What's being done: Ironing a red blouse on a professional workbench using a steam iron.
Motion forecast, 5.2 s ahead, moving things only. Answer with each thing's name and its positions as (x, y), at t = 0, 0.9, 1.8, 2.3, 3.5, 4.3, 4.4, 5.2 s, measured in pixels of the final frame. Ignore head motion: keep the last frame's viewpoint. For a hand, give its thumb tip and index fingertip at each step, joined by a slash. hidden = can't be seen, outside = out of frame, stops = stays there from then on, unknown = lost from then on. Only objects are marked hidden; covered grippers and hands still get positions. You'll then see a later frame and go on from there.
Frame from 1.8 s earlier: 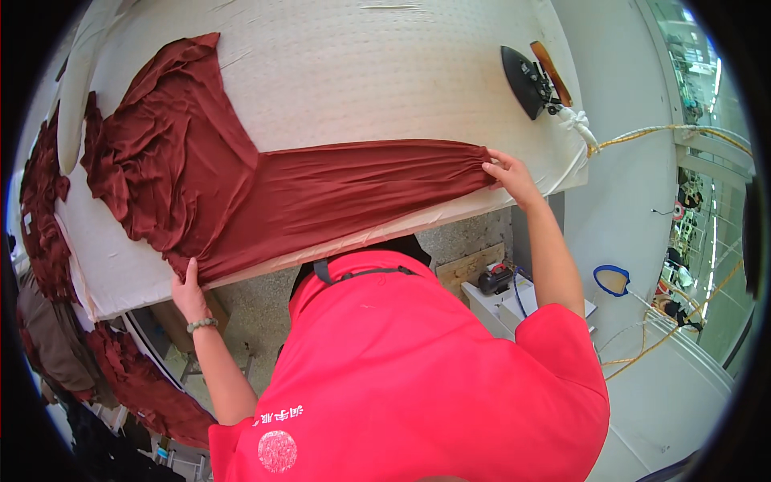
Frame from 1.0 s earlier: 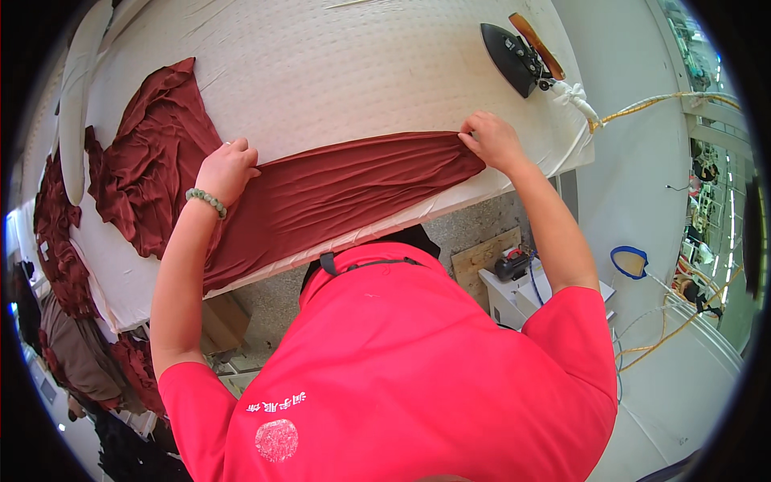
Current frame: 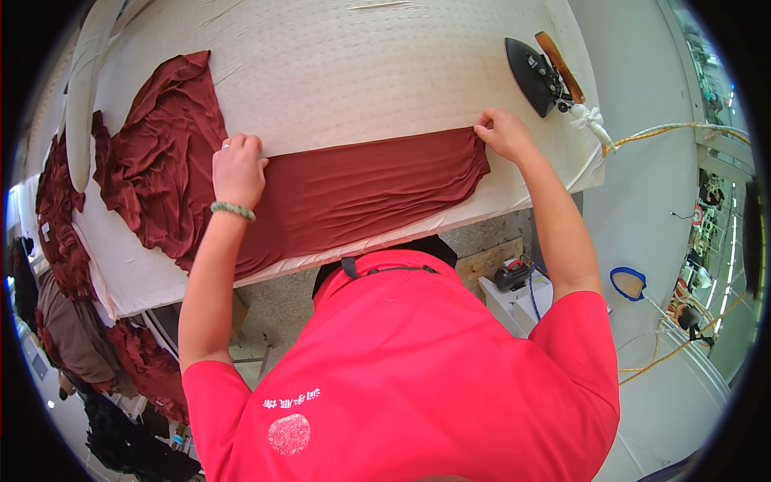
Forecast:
dark red blouse: (202, 163) (256, 200) (262, 213) (247, 202) (219, 160) (149, 123) (190, 152) (260, 194)
steam iron with wooden handle: (540, 75) (520, 75) (424, 121) (354, 133) (406, 47) stops
left hand: (263, 156)/(261, 144) (477, 161)/(479, 138) (248, 166)/(249, 155) (256, 146)/(252, 146) (221, 256)/(229, 254) (97, 208)/(107, 208) (171, 230)/(180, 229) (236, 269)/(248, 267)
right hand: (479, 128)/(485, 127) (524, 67)/(531, 47) (440, 114)/(424, 94) (368, 125)/(372, 108) (506, 125)/(523, 111) (512, 21)/(516, 23) (519, 71)/(528, 71) (505, 109)/(510, 89)

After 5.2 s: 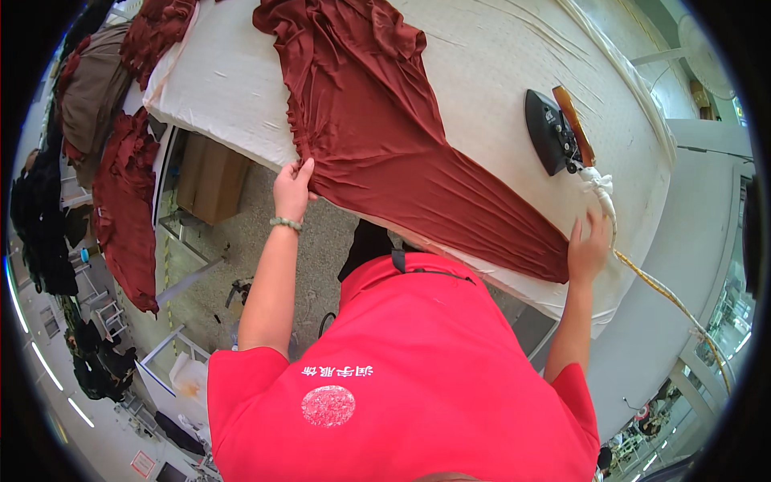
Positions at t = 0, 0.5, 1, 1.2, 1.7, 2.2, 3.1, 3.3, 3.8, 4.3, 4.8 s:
dark red blouse: (379, 127) (385, 137) (375, 143) (382, 133) (371, 128) (378, 134) (371, 103) (364, 99) (289, 151) (364, 123) (372, 122)
steam iron with wooden handle: (555, 131) (546, 135) (413, 166) (365, 175) (374, 181) (542, 234) (597, 196) (597, 196) (597, 196) (597, 196) (581, 186)
left hand: (307, 156)/(313, 165) (306, 163)/(313, 165) (303, 170)/(310, 172) (306, 171)/(308, 175) (292, 168)/(295, 169) (255, 152)/(262, 140) (284, 96)/(295, 87) (253, 101)/(261, 90) (138, 106)/(149, 96) (382, 49)/(369, 49) (384, 31)/(386, 35)
right hand: (579, 221)/(591, 210) (555, 130)/(576, 127) (423, 170)/(449, 147) (378, 194)/(388, 167) (389, 206)/(402, 177) (537, 233)/(550, 238) (557, 234)/(563, 211) (557, 258)/(560, 248) (566, 251)/(561, 244) (590, 236)/(609, 232) (586, 191)/(594, 195)

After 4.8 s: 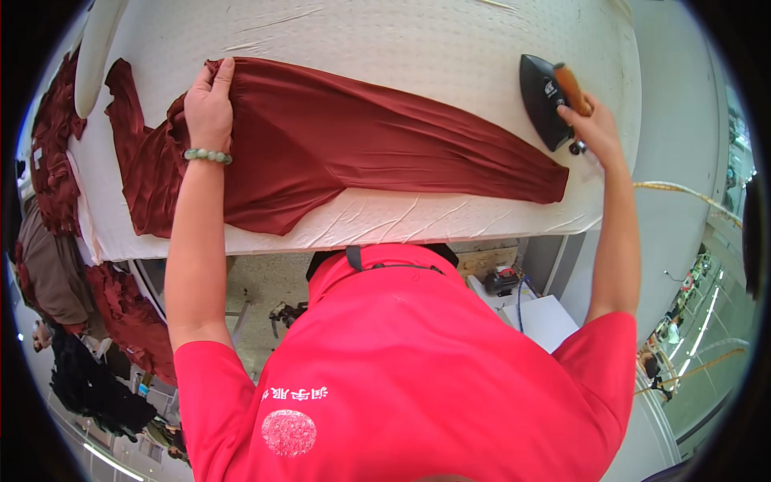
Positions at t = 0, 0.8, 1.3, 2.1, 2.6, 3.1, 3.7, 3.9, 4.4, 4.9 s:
dark red blouse: (289, 145) (268, 144) (269, 135) (274, 150) (269, 117) (410, 102) (319, 74) (316, 77) (321, 78) (313, 72)
steam iron with wooden handle: (552, 101) (385, 120) (432, 179) (548, 67) (548, 67) (552, 76) (555, 84) (581, 92) (583, 106) (583, 106)
left hand: (227, 62)/(235, 61) (212, 62)/(224, 53) (188, 47)/(198, 33) (166, 169)/(157, 161) (103, 325)/(98, 332) (124, 29)/(100, 39) (156, 171)/(155, 178) (181, 199)/(169, 192) (254, 208)/(248, 203) (259, 209)/(251, 200)
right hand: (560, 106)/(570, 103) (419, 161)/(416, 121) (469, 193)/(474, 163) (417, 78)/(430, 52) (610, 123)/(612, 115) outside (558, 84)/(591, 65) (539, 87)/(563, 63) (466, 102)/(465, 88) (501, 125)/(494, 111)

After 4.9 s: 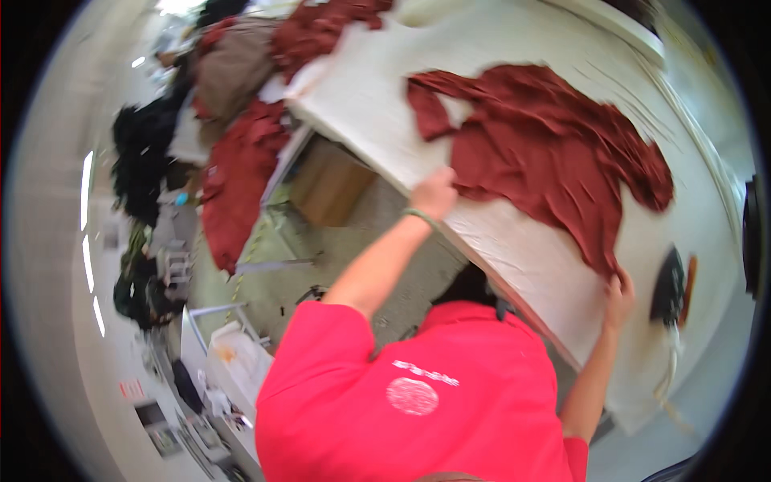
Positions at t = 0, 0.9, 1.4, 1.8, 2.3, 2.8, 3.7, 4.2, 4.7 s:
dark red blouse: (542, 151) (542, 145) (567, 177) (588, 121) (573, 146) (544, 169) (544, 159) (486, 197) (643, 42)
left hand: (447, 187)/(448, 178) (329, 69)/(345, 49) (348, 31)/(365, 20) outside outside outside outside outside outside
right hand: (616, 276)/(617, 265) (724, 351)/(728, 331) (703, 360)/(711, 336) unknown

